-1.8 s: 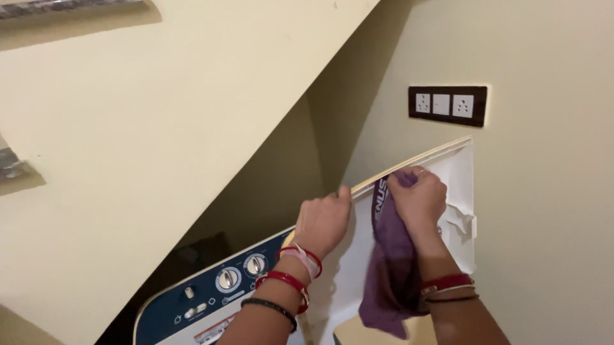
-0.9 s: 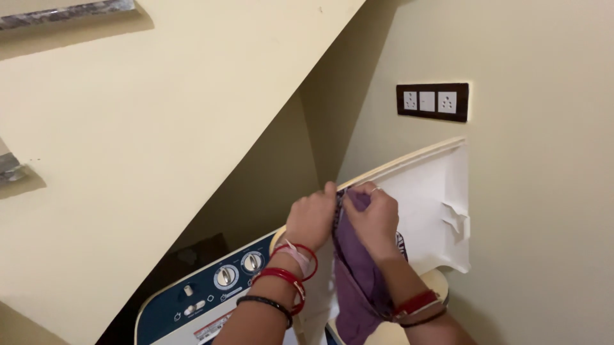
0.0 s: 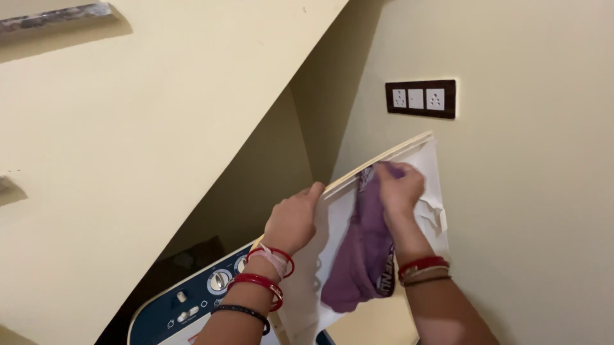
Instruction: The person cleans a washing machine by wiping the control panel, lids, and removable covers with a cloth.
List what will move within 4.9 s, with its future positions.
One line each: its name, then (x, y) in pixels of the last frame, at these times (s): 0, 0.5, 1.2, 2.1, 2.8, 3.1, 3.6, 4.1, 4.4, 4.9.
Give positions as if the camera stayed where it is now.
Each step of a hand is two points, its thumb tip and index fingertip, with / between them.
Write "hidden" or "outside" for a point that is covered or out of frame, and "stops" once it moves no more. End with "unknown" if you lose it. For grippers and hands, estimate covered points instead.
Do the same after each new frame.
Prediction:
purple cloth with lettered waistband: (365, 241) (363, 248) (378, 233) (397, 231) (373, 199) (363, 207) (375, 193) (373, 229) (354, 222) (381, 261)
large cream removable washer cover: (353, 244) (349, 240) (354, 239) (347, 238) (346, 230) (346, 233) (344, 225) (346, 231) (345, 231) (345, 237)
left hand: (307, 217)/(319, 192) (311, 192)/(313, 187) (338, 195)/(338, 183) (329, 199)/(337, 185) (337, 190)/(337, 182) (334, 191)/(335, 178) (336, 185)/(334, 178) (337, 177)/(331, 176) (339, 173)/(330, 174) (335, 177)/(323, 176)
right hand: (375, 165)/(385, 165) (369, 175)/(378, 171) (377, 167)/(391, 167) (428, 154)/(436, 158) (378, 174)/(382, 149) (365, 182)/(360, 158) (388, 166)/(392, 143) (352, 212)/(357, 187) (354, 185)/(381, 160) (380, 224)/(406, 210)

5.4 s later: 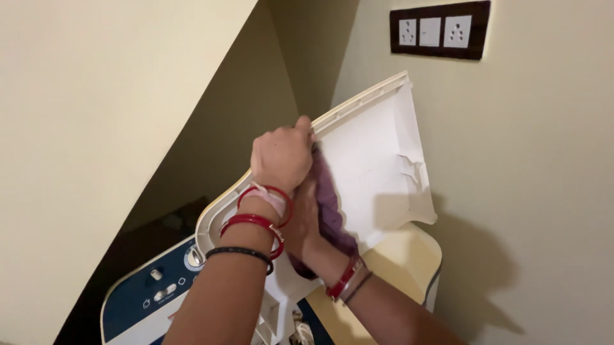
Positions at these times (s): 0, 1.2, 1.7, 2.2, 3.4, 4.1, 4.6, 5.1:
purple cloth with lettered waistband: (326, 216) (349, 284) (354, 282) (397, 267) (340, 166) (404, 190) (408, 189) (403, 202)
right hand: (264, 206)/(283, 174) (264, 312)/(258, 278) (300, 318)/(277, 288) (342, 283)/(338, 258) (348, 149)/(371, 123) (359, 170)/(394, 148) (368, 147)/(394, 138) (365, 180)/(388, 168)

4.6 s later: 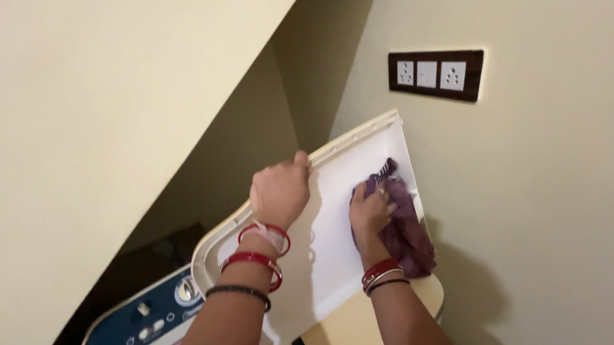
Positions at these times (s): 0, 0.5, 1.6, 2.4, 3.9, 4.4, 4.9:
purple cloth with lettered waistband: (399, 220) (394, 233) (400, 306) outside (395, 242) (252, 273) (333, 266)
large cream removable washer cover: (317, 230) (310, 232) (346, 261) (343, 315) (279, 249) (283, 242) (281, 253)
left hand: (307, 167)/(299, 168) (303, 167)/(292, 166) (338, 261)/(343, 241) outside/(384, 337) (198, 273)/(201, 270) (175, 280)/(199, 305) (185, 284)/(211, 294)
right hand: (359, 178)/(385, 170) (357, 210)/(379, 198) (477, 205)/(426, 203) (499, 287)/(488, 290) (404, 179)/(403, 180) (223, 297)/(219, 283) (292, 239)/(306, 210)

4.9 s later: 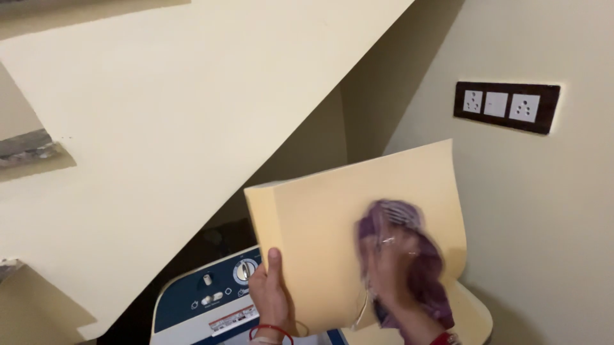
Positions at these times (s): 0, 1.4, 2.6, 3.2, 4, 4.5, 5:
purple cloth with lettered waistband: (408, 259) (466, 210) (319, 314) outside outside outside (322, 291)
large cream removable washer cover: (357, 238) (364, 236) (48, 274) outside outside outside outside
left hand: (272, 250)/(289, 264) (283, 250)/(293, 254) outside outside outside outside outside
right hand: (368, 226)/(385, 201) (448, 175)/(469, 159) (271, 239)/(270, 220) outside outside (134, 271)/(155, 271) (306, 285)/(308, 281)

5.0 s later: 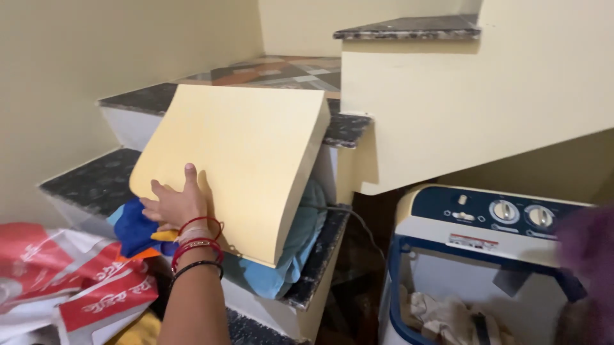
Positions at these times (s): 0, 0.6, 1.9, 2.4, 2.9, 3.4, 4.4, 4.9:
purple cloth with lettered waistband: (587, 264) (366, 273) hidden outside outside outside outside outside
large cream removable washer cover: (235, 168) (245, 166) (297, 164) hidden hidden hidden hidden hidden
left hand: (192, 167)/(154, 181) (189, 190)/(151, 203) (444, 193)/(427, 171) (591, 331)/(571, 279) outside/(550, 279) outside/(559, 276) outside/(547, 278) outside/(565, 274)
right hand: (572, 249)/(564, 249) (361, 253)/(365, 243) unknown

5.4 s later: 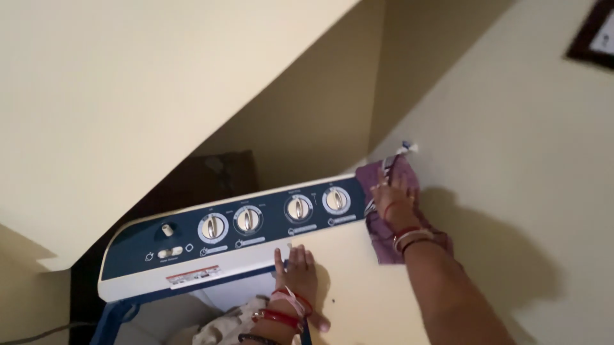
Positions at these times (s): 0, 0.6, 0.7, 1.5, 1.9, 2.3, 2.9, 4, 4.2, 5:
purple cloth with lettered waistband: (391, 206) (372, 315) (369, 334) outside (508, 296) (315, 168) (354, 166) (348, 185) (474, 186) hidden
cream hinged spin tub lid: (369, 283) (369, 283) (369, 283) (369, 283) (374, 227) (366, 171) (364, 177) (386, 184) (376, 164) (405, 178)
left hand: (325, 332)/(305, 250) (319, 302)/(302, 233) (310, 304)/(305, 239) outside (324, 241)/(350, 213) (282, 120)/(299, 107) (269, 128)/(291, 110) (289, 130)/(295, 104) (284, 127)/(291, 107) (308, 152)/(323, 127)
right hand: (369, 193)/(374, 172) (338, 303)/(349, 273) (337, 332)/(338, 293) (450, 334)/(478, 315) (564, 264)/(612, 262) (310, 175)/(309, 163) (345, 165)/(344, 149) (363, 128)/(334, 97) (515, 163)/(517, 156) (439, 261)/(446, 269)

